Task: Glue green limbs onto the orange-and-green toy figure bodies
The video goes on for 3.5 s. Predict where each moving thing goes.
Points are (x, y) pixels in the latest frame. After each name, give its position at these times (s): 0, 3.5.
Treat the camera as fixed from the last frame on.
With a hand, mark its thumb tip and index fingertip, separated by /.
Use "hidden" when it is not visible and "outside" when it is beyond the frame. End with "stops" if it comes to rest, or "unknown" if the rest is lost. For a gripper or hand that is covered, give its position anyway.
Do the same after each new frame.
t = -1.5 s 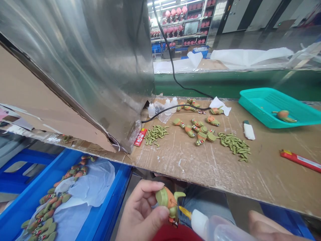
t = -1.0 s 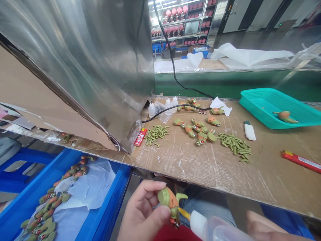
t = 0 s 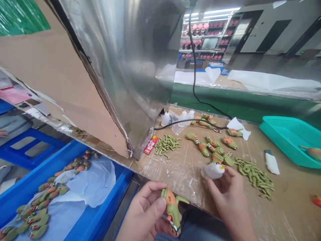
translucent glue bottle with yellow nozzle: (212, 171) (218, 172)
orange-and-green toy figure: (172, 208) (230, 220)
left hand: (166, 197)/(167, 187) (217, 216)/(207, 204)
right hand: (207, 175)/(220, 166) (220, 232)/(226, 197)

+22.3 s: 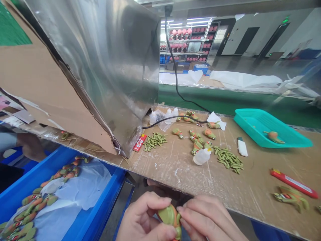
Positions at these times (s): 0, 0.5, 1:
orange-and-green toy figure: hidden (189, 204) (310, 199)

